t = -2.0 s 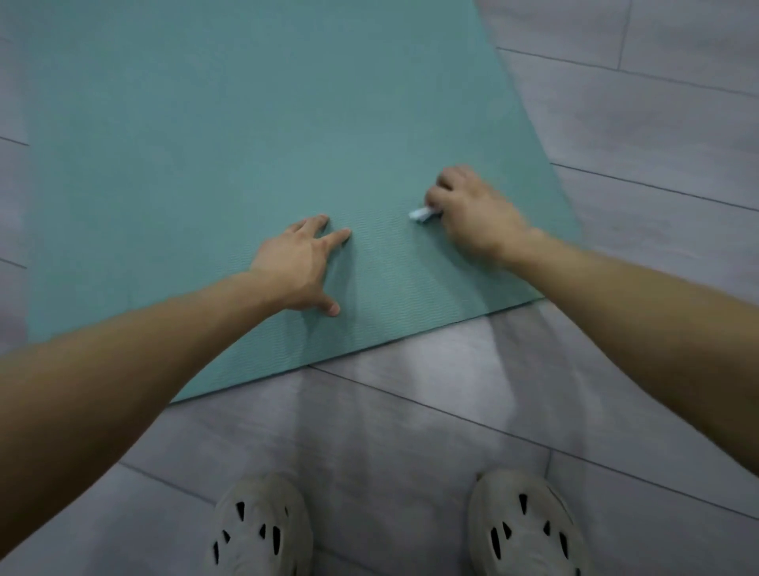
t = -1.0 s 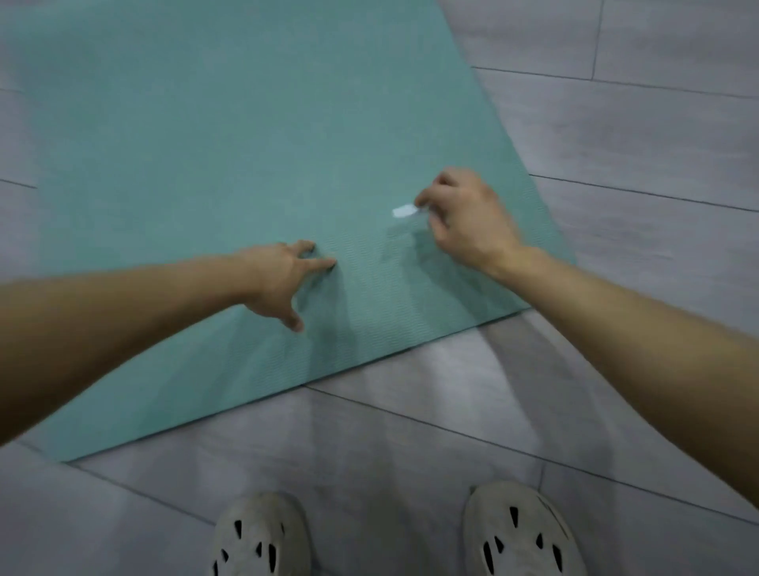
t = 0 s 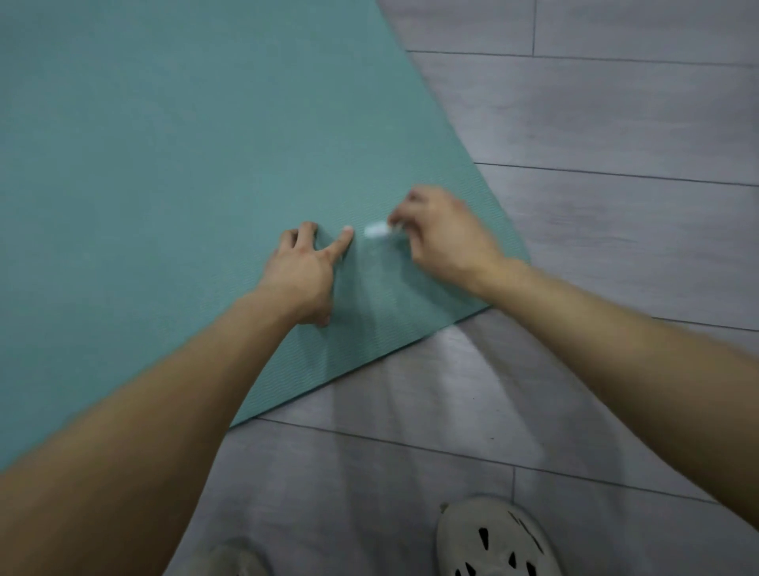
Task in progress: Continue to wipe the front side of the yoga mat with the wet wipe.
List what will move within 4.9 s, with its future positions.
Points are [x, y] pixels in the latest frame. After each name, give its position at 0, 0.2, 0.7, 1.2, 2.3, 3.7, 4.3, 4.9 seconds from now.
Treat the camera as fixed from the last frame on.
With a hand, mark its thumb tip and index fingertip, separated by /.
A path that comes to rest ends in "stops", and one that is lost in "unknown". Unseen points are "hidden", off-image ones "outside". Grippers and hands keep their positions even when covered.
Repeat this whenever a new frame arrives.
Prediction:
white wet wipe: [379, 229] [378, 265] [421, 276] [454, 245] [511, 281] [348, 221] [321, 265] [341, 296]
green yoga mat: [196, 178] [196, 178] [196, 178] [196, 178] [204, 185] [129, 215] stops
left hand: [333, 324]/[350, 219] [333, 317]/[350, 218] [396, 292]/[383, 205] [408, 291]/[401, 198] [439, 338]/[442, 267] [279, 354]/[266, 255] stops
right hand: [411, 228]/[392, 228] [410, 274]/[392, 270] [452, 292]/[433, 285] [486, 252]/[468, 249] [540, 287]/[521, 279] [371, 220]/[360, 222] [347, 268]/[329, 266] [335, 328]/[330, 290]

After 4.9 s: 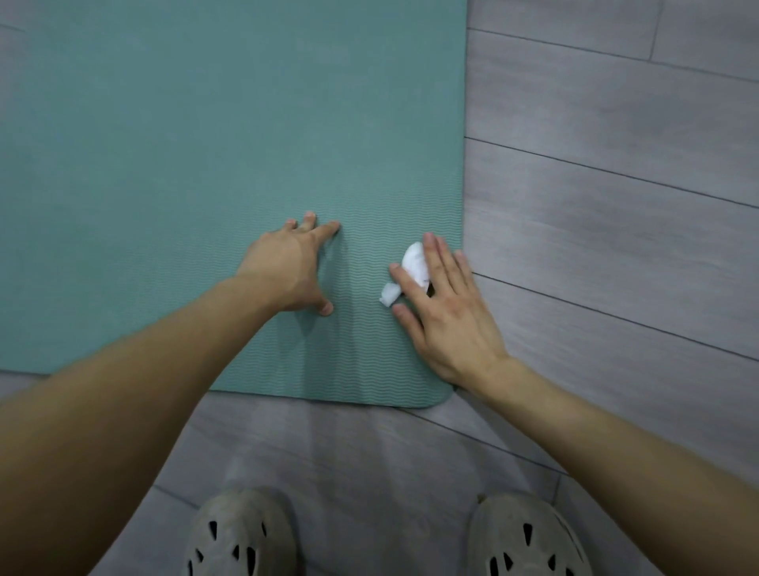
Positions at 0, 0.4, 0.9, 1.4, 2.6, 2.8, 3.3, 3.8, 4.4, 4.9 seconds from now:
white wet wipe: [410, 271] [416, 275] [416, 296] [419, 286] [396, 273] [406, 269] [414, 304] [406, 301] [400, 278] [396, 273]
left hand: [339, 312]/[338, 212] [334, 312]/[334, 220] [416, 294]/[411, 291] [392, 274]/[389, 262] [357, 272]/[335, 275] [351, 267]/[326, 270] [404, 273]/[407, 278] [379, 293]/[380, 285] [369, 277]/[353, 278] [365, 265]/[370, 259]
right hand: [399, 301]/[399, 263] [428, 265]/[435, 258] [426, 287]/[437, 258] [444, 283]/[433, 287] [442, 270]/[435, 266] [435, 256]/[428, 257] [420, 284]/[441, 297] [427, 315]/[435, 288] [441, 282]/[450, 277] [404, 285]/[408, 264]

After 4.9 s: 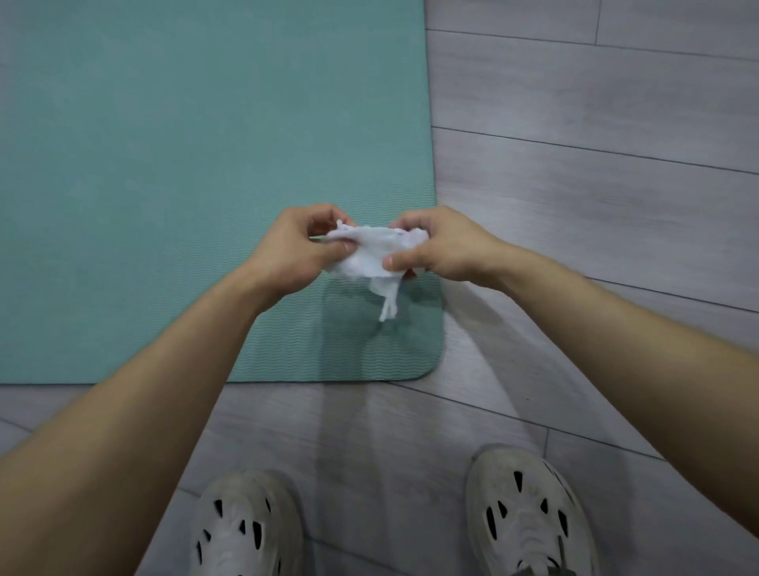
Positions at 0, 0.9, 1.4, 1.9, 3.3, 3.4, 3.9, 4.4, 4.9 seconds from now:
white wet wipe: [376, 253] [390, 143] [320, 234] [349, 206] [291, 271] [298, 276] [309, 230] [287, 194] [299, 175]
left hand: [347, 248]/[350, 242] [329, 282]/[311, 203] [304, 308]/[298, 198] [306, 310]/[302, 200] [304, 301]/[294, 203] [305, 301]/[293, 203] [227, 273]/[214, 249] [159, 269]/[142, 259] [157, 270]/[141, 258]
right hand: [384, 263]/[388, 245] [412, 153]/[396, 143] [342, 278]/[312, 267] [343, 224]/[333, 189] [297, 280]/[292, 273] [309, 271]/[303, 265] [306, 222]/[318, 223] [293, 191]/[293, 190] [306, 175]/[306, 173]

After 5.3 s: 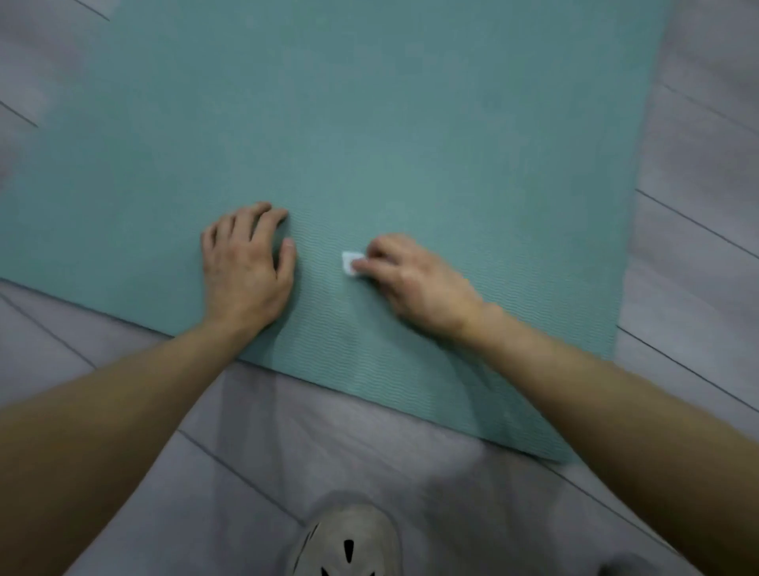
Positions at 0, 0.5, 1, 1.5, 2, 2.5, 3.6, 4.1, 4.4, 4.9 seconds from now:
white wet wipe: [353, 262] [394, 204] [413, 232] [324, 364] [415, 201] [374, 188] [327, 161] [308, 108] [219, 192] [246, 142]
left hand: [286, 238]/[276, 214] [268, 239]/[249, 215] [266, 257]/[247, 226] [237, 275]/[226, 259] [251, 220]/[234, 203] [248, 228]/[232, 208] [175, 214]/[151, 201] [149, 224]/[117, 213] [131, 226]/[97, 224] [142, 225]/[110, 212]
right hand: [359, 274]/[352, 262] [402, 212]/[395, 207] [424, 233]/[419, 230] [336, 374]/[321, 368] [421, 211]/[416, 210] [392, 195]/[379, 188] [327, 156]/[338, 163] [317, 111]/[315, 116] [236, 193]/[227, 195] [266, 159]/[240, 134]

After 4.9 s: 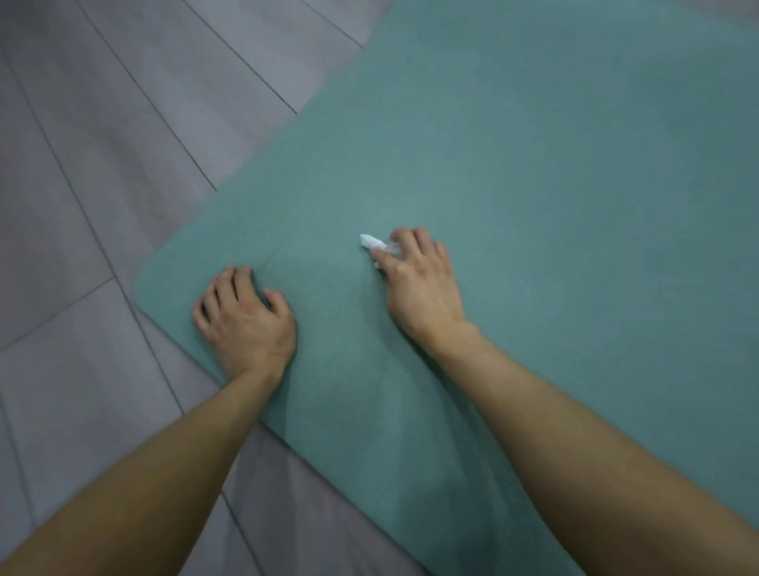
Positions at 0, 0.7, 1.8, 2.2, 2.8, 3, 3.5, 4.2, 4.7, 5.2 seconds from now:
white wet wipe: [378, 246] [331, 254] [240, 209] [291, 196] [332, 147] [327, 127] [300, 136] [287, 137] [346, 78] [304, 161]
left hand: [265, 295]/[244, 276] [240, 272]/[230, 269] [241, 284]/[217, 260] [258, 278]/[242, 261] [343, 210]/[270, 184] [348, 237]/[275, 182] [348, 238]/[274, 173] [348, 241]/[276, 174] [348, 241]/[278, 172] [349, 238]/[277, 168]
right hand: [391, 265]/[374, 237] [341, 278]/[341, 267] [247, 211]/[257, 212] [296, 190]/[296, 183] [333, 162]/[338, 171] [326, 143]/[326, 147] [303, 148]/[307, 147] [303, 137]/[304, 142] [363, 86]/[359, 91] [312, 171]/[303, 166]

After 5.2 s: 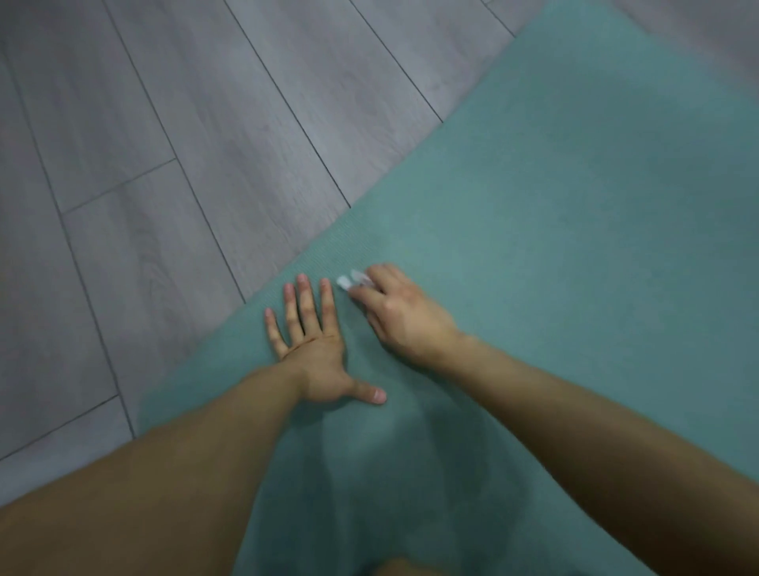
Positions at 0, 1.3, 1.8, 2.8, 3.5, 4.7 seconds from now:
white wet wipe: [353, 281] [454, 212] [432, 250] [499, 217] [460, 361] [534, 415]
left hand: [396, 402]/[320, 279] [394, 405]/[321, 282] [483, 402]/[357, 309] [484, 403]/[358, 307] [487, 403]/[362, 307] [580, 521]/[469, 363]
right hand: [362, 300]/[350, 283] [471, 218]/[470, 219] [452, 275]/[445, 258] [520, 219]/[509, 221] [479, 361]/[468, 353] [563, 422]/[545, 414]

